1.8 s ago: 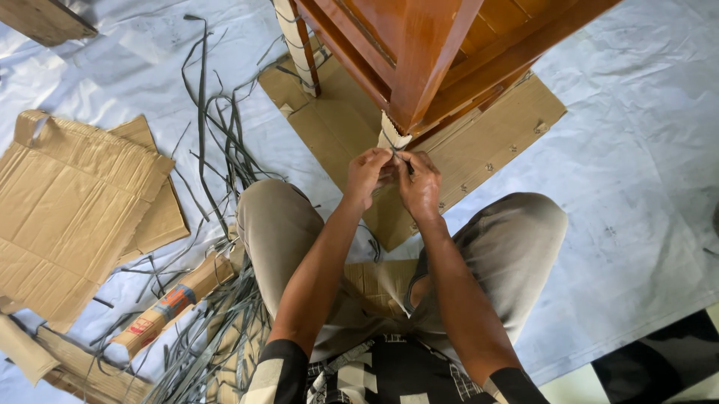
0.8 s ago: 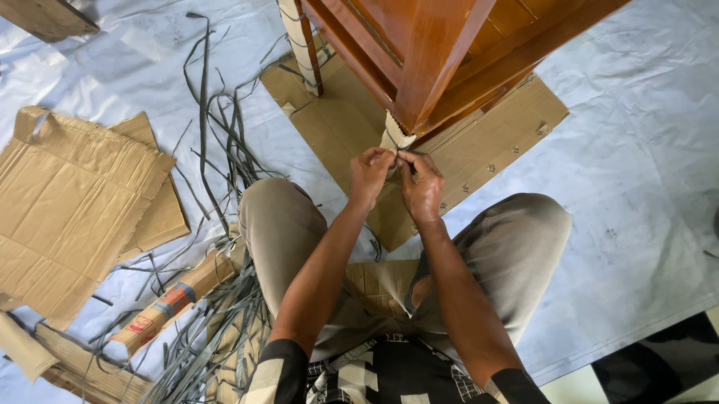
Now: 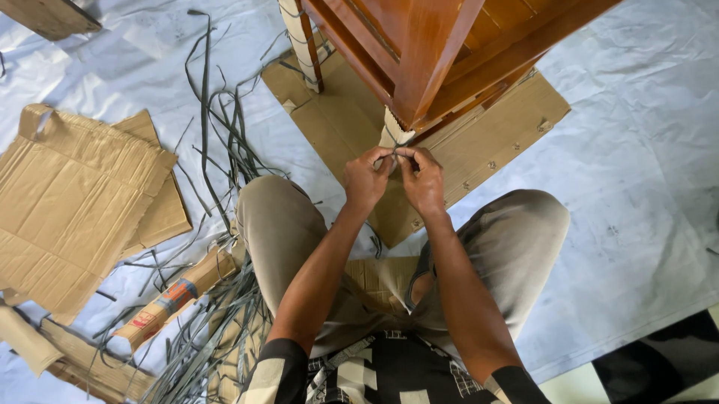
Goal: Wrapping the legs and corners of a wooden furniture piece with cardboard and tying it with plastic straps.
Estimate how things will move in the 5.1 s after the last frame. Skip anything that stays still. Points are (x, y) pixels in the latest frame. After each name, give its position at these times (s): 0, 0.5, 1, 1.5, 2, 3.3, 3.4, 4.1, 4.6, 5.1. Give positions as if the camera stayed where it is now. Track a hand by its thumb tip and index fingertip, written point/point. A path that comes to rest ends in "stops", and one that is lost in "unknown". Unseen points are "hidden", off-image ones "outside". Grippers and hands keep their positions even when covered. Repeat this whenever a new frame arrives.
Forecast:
short dark plastic strap: (190, 244) (190, 244) (190, 244) (190, 244) (190, 244) (190, 244) (190, 244) (190, 244) (196, 224) (211, 227)
left hand: (390, 159)/(392, 154) (391, 157)/(391, 153) (396, 159)/(396, 155) (389, 193)/(390, 190) (357, 214)/(357, 212) (280, 255)/(281, 254) (274, 254)/(274, 251) (186, 228)/(182, 226) (195, 236)/(188, 234) (199, 227)/(197, 222)
right hand: (400, 159)/(397, 152) (414, 148)/(426, 149) (432, 147)/(434, 147) (424, 160)/(426, 165) (368, 213)/(371, 211) (290, 249)/(289, 247) (287, 248)/(286, 244) (296, 261)/(288, 246) (289, 266)/(290, 247) (279, 252)/(280, 243)

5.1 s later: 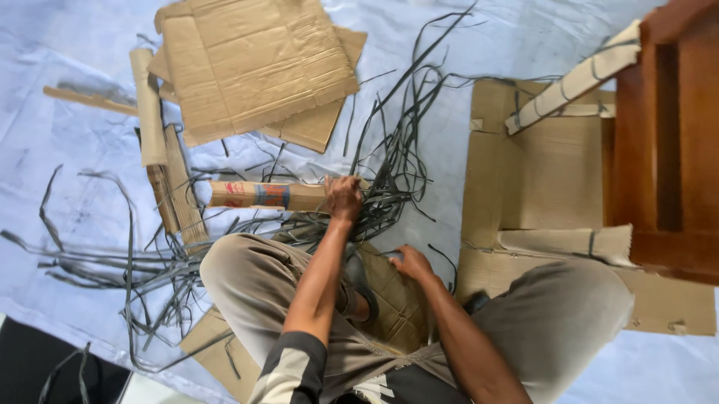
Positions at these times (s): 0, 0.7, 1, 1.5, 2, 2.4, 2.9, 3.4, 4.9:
short dark plastic strap: (348, 183) (477, 247) (517, 296) (556, 322) (582, 312) (588, 285) (571, 268) (568, 270) (560, 277)
left hand: (357, 186)/(358, 182) (483, 279)/(478, 276) (508, 322)/(507, 318) (571, 267)/(574, 255) (588, 251)/(596, 246) (590, 255)/(596, 250) (582, 254)/(579, 253) (581, 261)/(578, 258) (568, 277)/(564, 271)
right hand: (392, 258)/(396, 249) (484, 261)/(483, 261) (538, 296)/(541, 300) (635, 313)/(637, 313) (619, 279)/(618, 275) (613, 280)/(602, 280) (600, 283)/(599, 277) (602, 291)/(601, 282) (596, 297)/(597, 291)

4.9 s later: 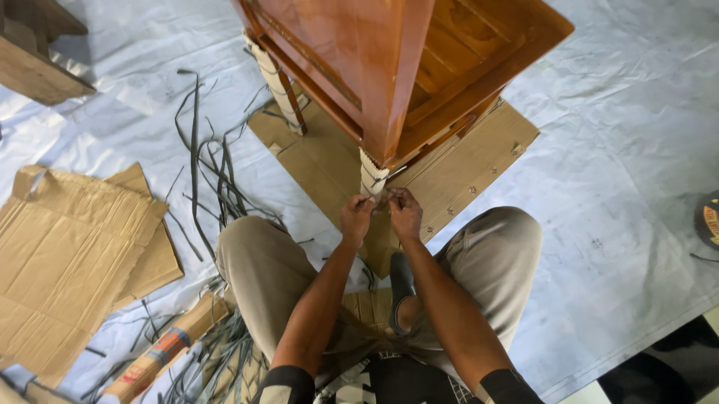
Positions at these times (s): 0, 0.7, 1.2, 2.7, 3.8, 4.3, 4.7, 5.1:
left hand: (372, 199)/(369, 197) (368, 194)/(366, 190) (375, 194)/(373, 193) (373, 205)/(372, 196) (366, 193)/(365, 195) (359, 183)/(370, 194) (366, 194)/(370, 194) (366, 206)/(368, 202)
right hand: (390, 196)/(388, 192) (388, 193)/(389, 191) (383, 203)/(381, 201) (381, 208)/(375, 201) (375, 204)/(375, 204) (379, 199)/(380, 202) (375, 198)/(377, 198) (374, 202)/(374, 202)

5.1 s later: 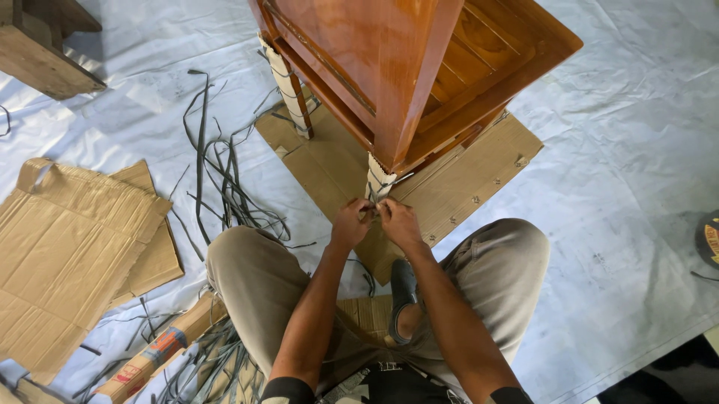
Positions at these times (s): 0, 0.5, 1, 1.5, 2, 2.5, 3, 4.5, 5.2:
left hand: (371, 211)/(373, 207) (367, 210)/(364, 217) (358, 199)/(357, 206) (363, 192)/(362, 199) (369, 212)/(372, 213) (378, 216)/(375, 216) (375, 191)/(375, 199) (376, 196)/(375, 198) (377, 200)/(371, 197)

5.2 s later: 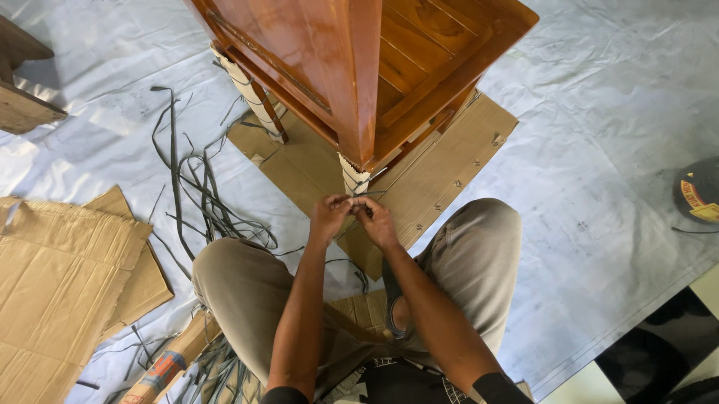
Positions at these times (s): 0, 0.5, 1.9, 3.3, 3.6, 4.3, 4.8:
short dark plastic strap: (356, 198) (354, 198) (349, 208) stops
left hand: (353, 201)/(348, 198) (353, 200)/(346, 198) (336, 191)/(337, 190) (352, 229)/(345, 225) (336, 248)/(333, 239) (289, 297)/(287, 292) (216, 297)/(213, 294)
right hand: (356, 209)/(348, 203) (359, 209)/(351, 202) (357, 220)/(360, 220) (353, 257)/(351, 253) (343, 269)/(341, 263) (302, 300)/(300, 300) (294, 315)/(294, 311)

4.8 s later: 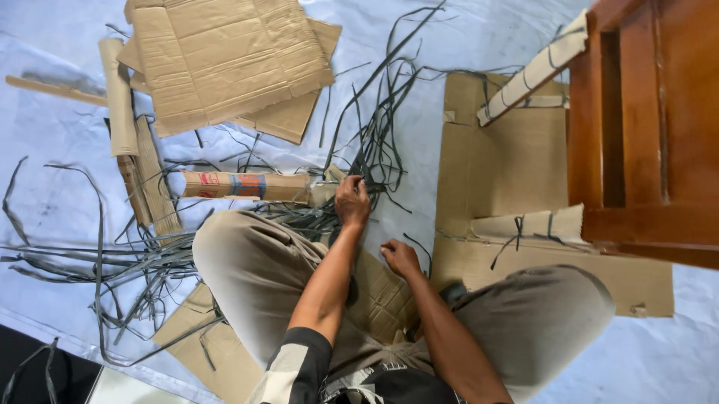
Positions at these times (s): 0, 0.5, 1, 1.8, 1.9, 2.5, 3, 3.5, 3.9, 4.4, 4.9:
short dark plastic strap: (325, 118) (325, 118) (318, 114) (447, 210) (447, 227) (459, 262) (466, 255) (519, 301) (524, 253) (494, 234) (489, 241)
left hand: (362, 183)/(362, 180) (337, 153)/(327, 139) (324, 154)/(316, 136) (437, 253)/(443, 253) (444, 267)/(448, 265) (464, 268)/(459, 271) (466, 245)/(464, 247) (500, 210)/(498, 208) (540, 207)/(543, 201) (502, 221)/(505, 221) (499, 228)/(496, 226)
right hand: (383, 252)/(383, 248) (391, 240)/(390, 239) (392, 235)/(391, 234) (445, 227)/(444, 229) (452, 234)/(450, 236) (467, 269)/(466, 270) (480, 271)/(479, 275) (557, 302)/(549, 301) (547, 241)/(544, 243) (520, 247)/(517, 247) (523, 249)/(519, 250)

